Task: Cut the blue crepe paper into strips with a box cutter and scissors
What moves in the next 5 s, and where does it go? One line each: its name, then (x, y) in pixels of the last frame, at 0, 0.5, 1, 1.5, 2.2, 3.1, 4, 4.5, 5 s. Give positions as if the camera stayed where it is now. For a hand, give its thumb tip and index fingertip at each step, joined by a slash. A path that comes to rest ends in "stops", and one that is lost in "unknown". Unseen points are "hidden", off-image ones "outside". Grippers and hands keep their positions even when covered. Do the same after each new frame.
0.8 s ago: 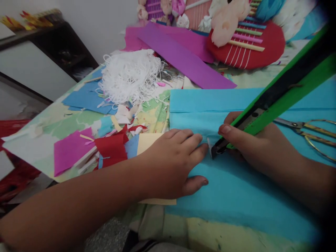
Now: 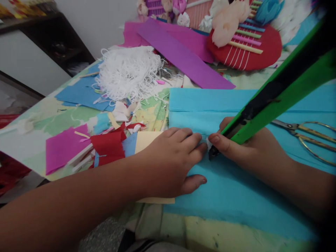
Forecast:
green box cutter: (273, 91) (275, 88) (269, 91) (273, 104) (269, 101) (265, 104) (267, 88) (279, 84) hidden
left hand: (204, 180)/(205, 147) (204, 180)/(205, 146) (204, 179)/(206, 145) (205, 179)/(203, 149) (204, 179)/(204, 147) (204, 179)/(204, 147) (204, 179)/(201, 150) (208, 190)/(205, 147) (204, 176)/(188, 162)
right hand: (207, 136)/(225, 147) (212, 128)/(228, 144) (210, 134)/(227, 147) (206, 144)/(225, 153) (210, 138)/(228, 149) (211, 139)/(231, 150) (208, 140)/(225, 150) (211, 134)/(224, 144) (278, 91)/(282, 85)

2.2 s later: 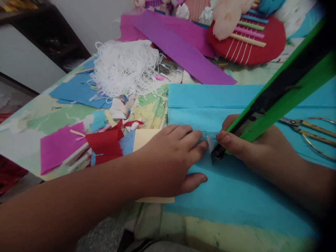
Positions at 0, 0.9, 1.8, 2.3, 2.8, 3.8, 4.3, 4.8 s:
green box cutter: (276, 94) (271, 98) (274, 80) (287, 75) hidden (274, 108) (267, 103) (334, 72)
left hand: (205, 178)/(205, 145) (205, 177)/(204, 145) (204, 177)/(201, 148) (209, 189)/(205, 145) (204, 175)/(187, 160) (205, 185)/(200, 140) (203, 147)/(197, 147) (204, 144)/(195, 145)
right hand: (211, 135)/(230, 147) (212, 136)/(232, 148) (208, 138)/(227, 147) (211, 131)/(225, 142) (287, 82)/(291, 76) (251, 119)/(255, 130) (244, 120)/(246, 133) (287, 89)/(255, 121)

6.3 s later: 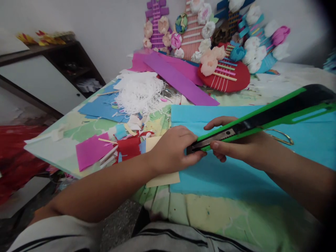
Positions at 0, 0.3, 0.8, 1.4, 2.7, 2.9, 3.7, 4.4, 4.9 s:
green box cutter: (257, 120) (254, 124) (267, 120) (235, 109) (249, 97) (272, 84) (304, 138) stops
gold-handled scissors: (279, 137) (279, 137) (279, 137) hidden hidden hidden (265, 141) (289, 157) (333, 131)
left hand: (206, 152)/(195, 149) (207, 159)/(196, 156) (209, 162)/(205, 151) (201, 177)/(200, 140) (201, 173)/(198, 140) (200, 170)/(197, 141) (197, 149)/(197, 134) (241, 156)/(271, 108) (295, 161)/(276, 124)
right hand: (207, 146)/(204, 131) (207, 161)/(200, 147) (218, 151)/(214, 142) (212, 143)/(214, 135) (234, 112)/(238, 119) (257, 106)/(266, 107) (265, 146)/(281, 152) (288, 148)/(275, 132) unknown

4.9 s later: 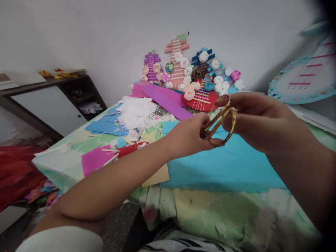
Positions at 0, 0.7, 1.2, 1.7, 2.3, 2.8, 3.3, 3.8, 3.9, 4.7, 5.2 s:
gold-handled scissors: (218, 125) (193, 133) (188, 137) (188, 140) (187, 143) (186, 145) (188, 145) (189, 147) (188, 147) (188, 152) (188, 153)
left hand: (223, 145)/(215, 127) (188, 164)/(184, 140) (187, 170)/(183, 145) (187, 168)/(183, 145) (185, 159)/(184, 145) stops
right hand: (224, 124)/(217, 109) (200, 102)/(188, 117) (191, 109)/(183, 124) (184, 116)/(181, 129) (179, 119)/(180, 131) (178, 122)/(180, 132) (181, 122)/(181, 132) (183, 119)/(179, 133) (183, 119)/(180, 133) (180, 125)/(179, 137) (179, 129)/(179, 140)

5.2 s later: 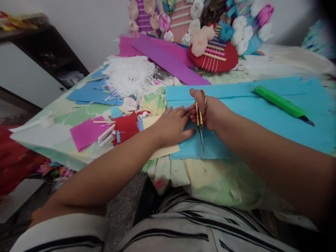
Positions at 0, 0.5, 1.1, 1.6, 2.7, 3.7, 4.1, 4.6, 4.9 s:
gold-handled scissors: (200, 121) (200, 123) (200, 124) (202, 124) hidden (206, 102) (185, 106) stops
left hand: (194, 131)/(192, 118) (194, 131)/(193, 118) (193, 131)/(192, 119) (193, 131)/(192, 115) (191, 126)/(189, 122) (205, 161)/(193, 128) (209, 159)/(193, 128) (209, 162)/(194, 130) unknown

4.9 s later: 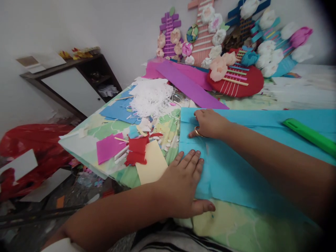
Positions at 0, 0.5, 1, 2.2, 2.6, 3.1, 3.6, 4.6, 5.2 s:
gold-handled scissors: (198, 132) (205, 133) (206, 133) (235, 156) (247, 159) (217, 140) (213, 167) (211, 130) (211, 119)
light blue crepe paper sheet: (256, 161) (256, 161) (256, 161) (256, 161) (271, 166) (268, 164) (266, 162) (269, 169) (265, 168)
right hand: (189, 135)/(195, 120) (196, 138)/(198, 121) (198, 138)/(201, 122) (224, 160)/(226, 147) (232, 160)/(236, 146) (208, 141)/(208, 136) (207, 174)/(203, 162) (206, 130)/(206, 129) (206, 122)/(206, 120)

